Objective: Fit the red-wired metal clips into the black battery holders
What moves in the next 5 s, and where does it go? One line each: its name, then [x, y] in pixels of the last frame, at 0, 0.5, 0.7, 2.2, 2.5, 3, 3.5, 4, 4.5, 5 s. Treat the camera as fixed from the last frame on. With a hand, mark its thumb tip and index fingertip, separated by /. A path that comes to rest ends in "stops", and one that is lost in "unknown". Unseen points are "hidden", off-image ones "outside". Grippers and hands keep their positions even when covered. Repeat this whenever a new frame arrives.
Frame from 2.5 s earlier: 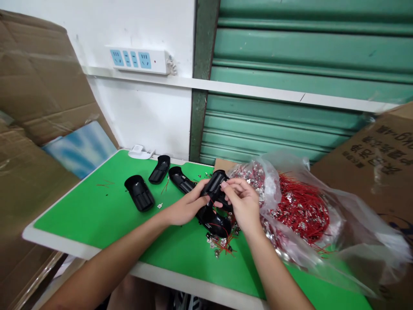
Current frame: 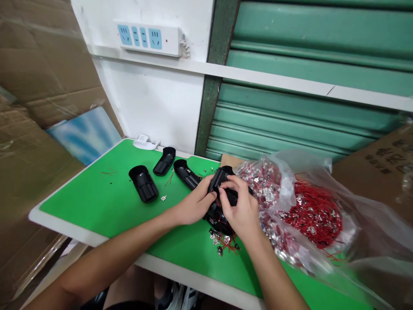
right hand: [223, 190]/[225, 177] [223, 191]/[226, 177] [223, 190]/[226, 177] [223, 188]/[220, 189] [221, 187]/[222, 188] [217, 189]/[222, 187] [221, 189]/[219, 189] stops

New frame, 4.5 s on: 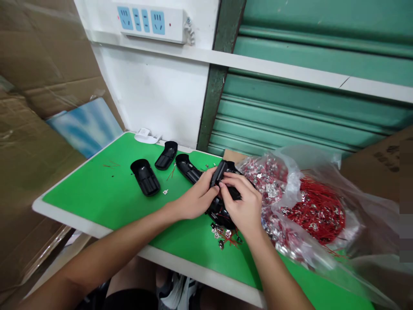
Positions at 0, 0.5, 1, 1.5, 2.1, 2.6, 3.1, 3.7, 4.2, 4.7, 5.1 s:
left hand: [219, 185]/[223, 168] [219, 185]/[224, 168] [219, 186]/[224, 168] [218, 186]/[223, 168] [218, 186]/[223, 168] [219, 185]/[224, 167] [220, 186]/[225, 168] [219, 182]/[226, 173] [220, 187]/[226, 178] stops
right hand: [225, 182]/[220, 183] [224, 183]/[219, 183] [224, 182]/[219, 182] [223, 182]/[219, 182] [223, 184]/[217, 183] [225, 183]/[220, 182] [226, 184]/[221, 184] [223, 187]/[232, 161] [220, 190]/[227, 163] stops

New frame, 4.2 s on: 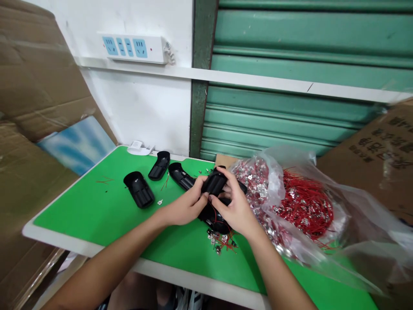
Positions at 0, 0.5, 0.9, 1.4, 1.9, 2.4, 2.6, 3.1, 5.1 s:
black battery holder: [214, 185] [214, 185] [214, 186] [206, 181] [202, 177] [193, 171] [192, 172] [192, 172] [190, 179]
red-wired metal clip: hidden hidden hidden hidden hidden hidden [229, 242] [229, 254] hidden
left hand: [210, 192]/[216, 183] [211, 193]/[217, 182] [210, 194]/[217, 184] [206, 184]/[210, 175] [205, 180]/[206, 168] [191, 162]/[194, 159] [189, 162]/[193, 158] [188, 162]/[196, 159] [186, 162]/[207, 170]
right hand: [212, 195]/[215, 168] [211, 195]/[215, 170] [211, 195]/[214, 171] [216, 186]/[223, 164] [233, 175]/[241, 160] [235, 249]/[234, 248] [231, 244]/[227, 246] [239, 266]/[234, 265] unknown

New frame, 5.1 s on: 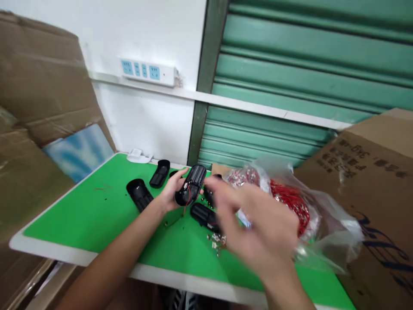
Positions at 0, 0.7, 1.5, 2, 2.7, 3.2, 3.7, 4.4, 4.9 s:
black battery holder: [191, 185] [196, 191] [202, 195] [201, 194] [201, 195] [200, 193] [202, 190] [204, 190] [205, 191]
red-wired metal clip: hidden [217, 185] [211, 190] [212, 190] [211, 191] [208, 191] [206, 194] [208, 193] [210, 197]
left hand: [187, 170]/[206, 178] [195, 177]/[211, 185] [201, 184]/[210, 190] [201, 184]/[212, 192] [201, 182]/[212, 191] [201, 186]/[209, 188] [207, 194]/[210, 181] [204, 196]/[210, 181] [210, 188]/[209, 177]

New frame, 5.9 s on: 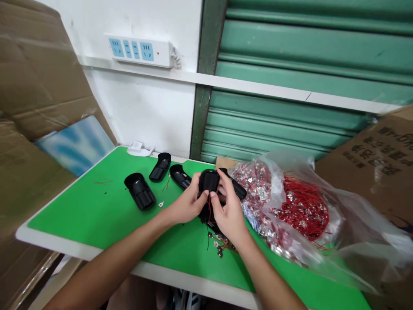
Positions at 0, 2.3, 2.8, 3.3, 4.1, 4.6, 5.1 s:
black battery holder: [235, 186] [235, 186] [235, 186] [229, 182] [233, 174] [211, 186] [214, 182]
right hand: [212, 192]/[216, 170] [233, 177]/[227, 171] [237, 182]/[229, 173] [235, 185]/[235, 181] [235, 174]/[238, 169] [218, 177]/[220, 170] [224, 177]/[228, 177]

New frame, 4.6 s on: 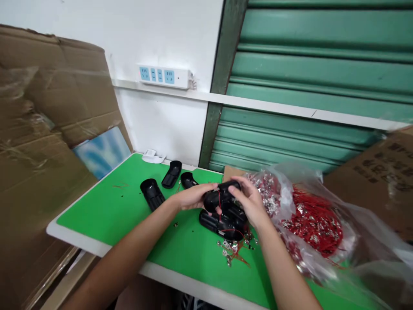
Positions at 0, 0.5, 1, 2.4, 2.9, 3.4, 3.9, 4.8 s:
black battery holder: [221, 195] [223, 191] [223, 188] [222, 187] [224, 189] [228, 192] [225, 193] [211, 183]
left hand: [221, 185]/[228, 194] [224, 186]/[225, 182] [221, 191]/[225, 176] [219, 198]/[223, 177] [222, 197]/[227, 177] [224, 196]/[227, 181] [223, 195]/[226, 181] [215, 182]/[213, 169]
right hand: [228, 187]/[229, 180] [234, 187]/[237, 188] [232, 191]/[227, 187] [227, 197]/[223, 188] [228, 197]/[230, 187] [228, 199]/[232, 175] [224, 198]/[230, 175] [248, 185]/[258, 171]

